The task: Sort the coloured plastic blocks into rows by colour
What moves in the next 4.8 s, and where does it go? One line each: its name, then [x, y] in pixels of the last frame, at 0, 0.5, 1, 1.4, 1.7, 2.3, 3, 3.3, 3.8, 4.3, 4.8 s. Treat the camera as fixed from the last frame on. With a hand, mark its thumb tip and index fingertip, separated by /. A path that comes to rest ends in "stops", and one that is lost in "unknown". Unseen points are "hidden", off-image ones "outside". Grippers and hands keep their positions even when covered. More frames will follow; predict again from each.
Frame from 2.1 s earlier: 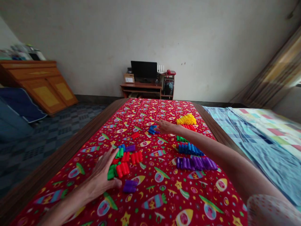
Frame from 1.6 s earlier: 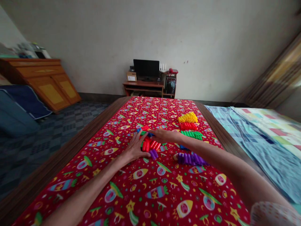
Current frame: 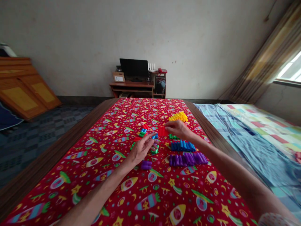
red plastic block: [162, 131] [190, 126] [189, 127] [189, 127] [189, 127] hidden hidden hidden hidden hidden hidden
red plastic block: hidden hidden [147, 137] [146, 138] [149, 138] [167, 127] [186, 124] [187, 125] hidden hidden hidden
red plastic block: [145, 127] [145, 127] [145, 127] [145, 127] [145, 127] [145, 127] [145, 127] [145, 127] [144, 127] [149, 130] [155, 136]
left hand: [154, 140]/[157, 135] [148, 141]/[154, 141] [143, 139]/[146, 133] [142, 140]/[144, 138] [150, 140]/[148, 139] [153, 139]/[153, 139] [151, 139]/[152, 141] [142, 137]/[145, 138] [139, 140]/[143, 137] [145, 131]/[149, 137] [154, 139]/[154, 138]
right hand: [168, 128]/[166, 130] [193, 123]/[190, 124] unknown

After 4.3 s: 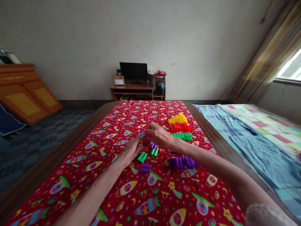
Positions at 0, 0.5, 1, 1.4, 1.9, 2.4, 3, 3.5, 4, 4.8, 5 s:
red plastic block: [148, 133] [153, 139] [184, 123] [182, 125] [184, 126] [186, 127] hidden hidden hidden hidden hidden
red plastic block: [145, 147] [145, 147] [145, 147] [145, 147] [145, 147] [151, 144] [158, 144] [168, 131] [191, 126] stops
left hand: [144, 134]/[149, 140] [153, 142]/[153, 141] [148, 139]/[150, 139] [142, 140]/[145, 140] [144, 149]/[146, 146] [152, 141]/[151, 144] [157, 145]/[158, 147] [154, 142]/[157, 143] [142, 136]/[144, 136] [136, 147]/[137, 145] [140, 145]/[137, 143]
right hand: [147, 136]/[148, 137] [152, 144]/[150, 140] [185, 125]/[181, 121] [183, 127]/[179, 123] [169, 131]/[167, 133] [153, 147]/[150, 142] [160, 146]/[155, 141] [169, 136]/[164, 127] [196, 128]/[192, 127] [194, 123]/[190, 120] [188, 122]/[184, 118]

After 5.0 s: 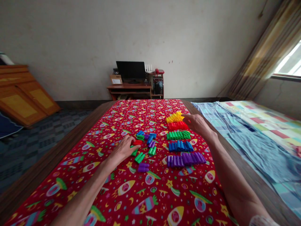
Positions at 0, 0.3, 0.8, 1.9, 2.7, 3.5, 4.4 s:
purple plastic block: [152, 144] [152, 144] [152, 144] [152, 144] [148, 144] [164, 154] [171, 162]
red plastic block: [137, 143] [139, 143] [152, 145] [175, 124] [178, 126] hidden hidden
left hand: [137, 145]/[135, 143] [140, 145]/[141, 137] [152, 148]/[148, 134] [138, 139]/[139, 139] [143, 150]/[144, 147] unknown
right hand: [186, 120]/[181, 116] [161, 137]/[157, 138] [153, 148]/[149, 148] [177, 123]/[171, 118] [149, 146]/[147, 143] [165, 157]/[161, 147] [178, 164]/[173, 160]

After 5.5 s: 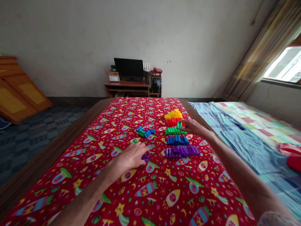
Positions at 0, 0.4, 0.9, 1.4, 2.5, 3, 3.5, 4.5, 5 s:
purple plastic block: [145, 158] [150, 149] [157, 142] [166, 137] [191, 148] [193, 149] [195, 149] stops
green plastic block: hidden hidden hidden hidden [143, 148] [143, 147] [143, 148] [161, 143] [182, 126]
left hand: [143, 161]/[148, 153] [150, 153]/[153, 146] [159, 142]/[156, 134] [155, 141]/[157, 138] [141, 151]/[144, 148] [142, 150]/[143, 147] [141, 150]/[144, 147] [162, 144]/[164, 141] [139, 152]/[142, 144]
right hand: [181, 129]/[180, 126] [178, 131]/[174, 127] [158, 149]/[152, 138] [167, 142]/[163, 133] [190, 145]/[186, 143] [192, 151]/[188, 145] [191, 152]/[188, 149] [156, 151]/[154, 142] [183, 128]/[178, 124]

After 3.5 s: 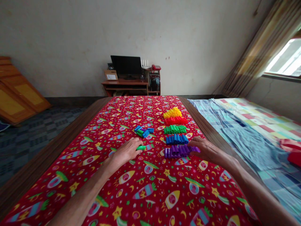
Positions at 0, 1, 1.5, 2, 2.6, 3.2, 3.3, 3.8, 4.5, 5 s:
green plastic block: [141, 148] [158, 144] [181, 124] [180, 126] [181, 129] [181, 129] hidden hidden hidden hidden
green plastic block: [130, 146] [130, 146] [135, 148] [140, 144] [154, 144] [160, 149] [167, 137] [191, 127] [188, 129] [188, 130]
left hand: [140, 150]/[143, 147] [160, 145]/[162, 142] [137, 152]/[140, 144] [142, 149]/[145, 138] [154, 141]/[156, 137] [156, 145]/[156, 143] [154, 142]/[155, 142] [138, 138]/[144, 131] [137, 138]/[140, 134] [138, 137]/[137, 136]
right hand: [191, 152]/[188, 148] [154, 152]/[151, 143] [182, 126]/[177, 123] [179, 126]/[175, 124] [155, 146]/[154, 143] [162, 153]/[154, 144] [170, 141]/[163, 133] [192, 130]/[188, 125] [190, 131]/[186, 126] [145, 135]/[143, 136]

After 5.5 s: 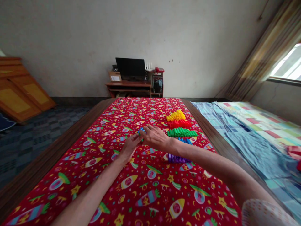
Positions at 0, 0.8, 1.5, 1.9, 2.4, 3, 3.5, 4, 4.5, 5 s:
purple plastic block: [148, 133] [148, 133] [148, 133] [148, 133] [148, 133] [148, 133] [148, 133] [148, 141] [146, 137] [171, 153]
green plastic block: [141, 137] [154, 140] [193, 131] [192, 131] [192, 132] stops
blue plastic block: [141, 131] [141, 131] [141, 131] [141, 131] [141, 131] [141, 131] [143, 131] [140, 141] [142, 146] [142, 146]
blue plastic block: [150, 136] [150, 136] [150, 136] [150, 136] [150, 136] [150, 136] [150, 136] [154, 140] [166, 129] [184, 113]
left hand: [144, 136]/[144, 138] [153, 140]/[152, 143] [153, 144]/[153, 144] [153, 144]/[154, 146] [152, 145]/[154, 146] [138, 135]/[140, 137] [147, 139]/[149, 133] [147, 139]/[146, 143] [146, 137]/[146, 137] [165, 150]/[167, 147]
right hand: [143, 138]/[142, 136] [153, 144]/[150, 137] [194, 134]/[192, 128] [191, 134]/[187, 129] [189, 134]/[186, 133] [194, 134]/[192, 133] [184, 127]/[182, 130] [157, 145]/[152, 144] [156, 141]/[157, 143] [184, 110]/[183, 114]

